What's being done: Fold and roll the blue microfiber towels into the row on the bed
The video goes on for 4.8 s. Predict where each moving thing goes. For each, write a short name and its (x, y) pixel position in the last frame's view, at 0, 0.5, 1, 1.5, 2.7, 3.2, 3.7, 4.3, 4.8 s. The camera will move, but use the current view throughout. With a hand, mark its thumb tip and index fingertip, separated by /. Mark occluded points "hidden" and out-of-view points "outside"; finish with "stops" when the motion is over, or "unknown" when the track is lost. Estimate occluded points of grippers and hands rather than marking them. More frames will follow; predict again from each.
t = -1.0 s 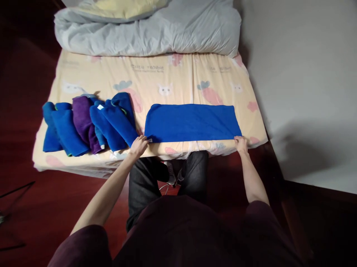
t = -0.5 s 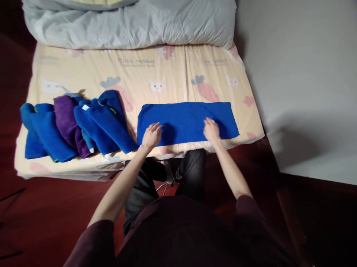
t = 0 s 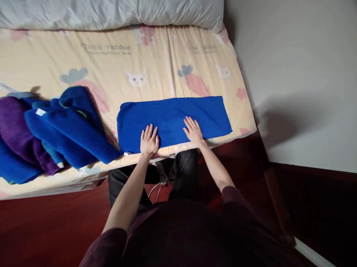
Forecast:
left hand: (159, 137)/(158, 126) (158, 137)/(157, 126) (122, 115)/(117, 108) (118, 101)/(119, 96) (131, 112)/(122, 103) (131, 112)/(123, 102) (131, 113)/(123, 104) (141, 163)/(132, 152) (140, 166)/(134, 154)
right hand: (185, 128)/(184, 119) (218, 125)/(221, 117) (218, 125)/(221, 116) (218, 125)/(221, 116) (199, 107)/(199, 100) (215, 102)/(218, 96) (223, 125)/(225, 117) (229, 131)/(235, 124) (187, 152)/(188, 149)

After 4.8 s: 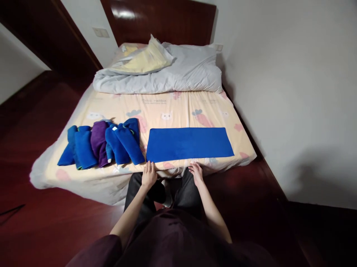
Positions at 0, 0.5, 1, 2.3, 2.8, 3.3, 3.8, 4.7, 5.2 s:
blue microfiber towel: (190, 143) (190, 143) (190, 143) (192, 142) (194, 141) (189, 129) (167, 133) (164, 151) (169, 139)
left hand: (155, 173)/(153, 162) (153, 173)/(153, 163) (170, 145)/(170, 145) (191, 126)/(193, 124) (189, 118)/(192, 117) (167, 103)/(166, 99) (128, 105)/(128, 102) (124, 132)/(126, 127) (137, 112)/(137, 110)
right hand: (193, 164)/(194, 162) (189, 161)/(189, 160) (192, 155)/(191, 157) (193, 161)/(190, 158) (203, 158)/(202, 160) (218, 134)/(216, 134) (202, 118)/(208, 114) (203, 140)/(208, 134) (198, 120)/(202, 117)

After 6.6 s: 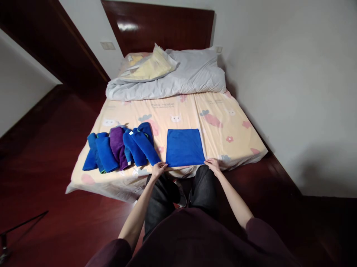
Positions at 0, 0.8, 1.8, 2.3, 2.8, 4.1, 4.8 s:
left hand: (168, 164)/(166, 163) (170, 158)/(167, 156) (168, 130)/(169, 131) (170, 133)/(169, 132) (167, 128)/(167, 125) (177, 147)/(174, 140) (171, 165)/(174, 158)
right hand: (204, 162)/(206, 162) (200, 154)/(204, 155) (195, 128)/(197, 130) (196, 132)/(197, 130) (190, 126)/(191, 125) (186, 147)/(186, 139) (199, 161)/(195, 156)

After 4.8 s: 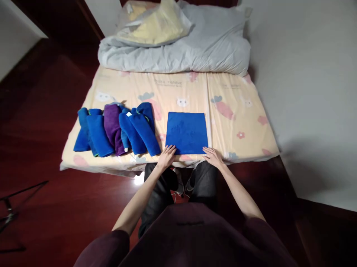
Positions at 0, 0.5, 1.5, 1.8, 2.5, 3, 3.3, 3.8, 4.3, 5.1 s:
blue microfiber towel: (187, 133) (187, 132) (185, 136) (185, 139) (186, 139) (185, 139) (185, 139) (185, 139) (185, 144) (185, 145)
left hand: (174, 156)/(177, 150) (170, 153)/(175, 151) (166, 153)/(166, 151) (164, 151)/(164, 153) (165, 151)/(165, 152) (168, 160)/(173, 153) (168, 157)/(173, 150) (168, 155)/(173, 150) (166, 157)/(167, 154) (165, 154)/(164, 154)
right hand: (204, 156)/(201, 150) (207, 153)/(201, 148) (204, 150)/(205, 150) (205, 150)/(208, 154) (206, 151)/(207, 154) (206, 157)/(202, 152) (203, 157)/(199, 151) (203, 153)/(199, 150) (204, 153)/(204, 150) (204, 151)/(208, 156)

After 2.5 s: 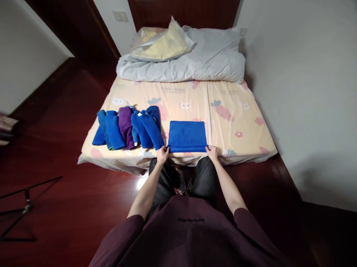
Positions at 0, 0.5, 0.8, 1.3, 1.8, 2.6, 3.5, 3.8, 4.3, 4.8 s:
left hand: (169, 147)/(169, 148) (172, 154)/(176, 149) (171, 152)/(176, 146) (171, 150)/(176, 147) (169, 151)/(171, 149) (168, 149)/(168, 150) (171, 155)/(175, 150) (171, 155)/(174, 149) unknown
right hand: (206, 147)/(206, 150) (206, 152)/(202, 148) (203, 153)/(199, 148) (204, 149)/(199, 147) (204, 148)/(204, 147) (204, 147)/(207, 152) (203, 152)/(199, 147) (202, 153)/(198, 147) (205, 153)/(200, 149) (204, 148)/(205, 147)

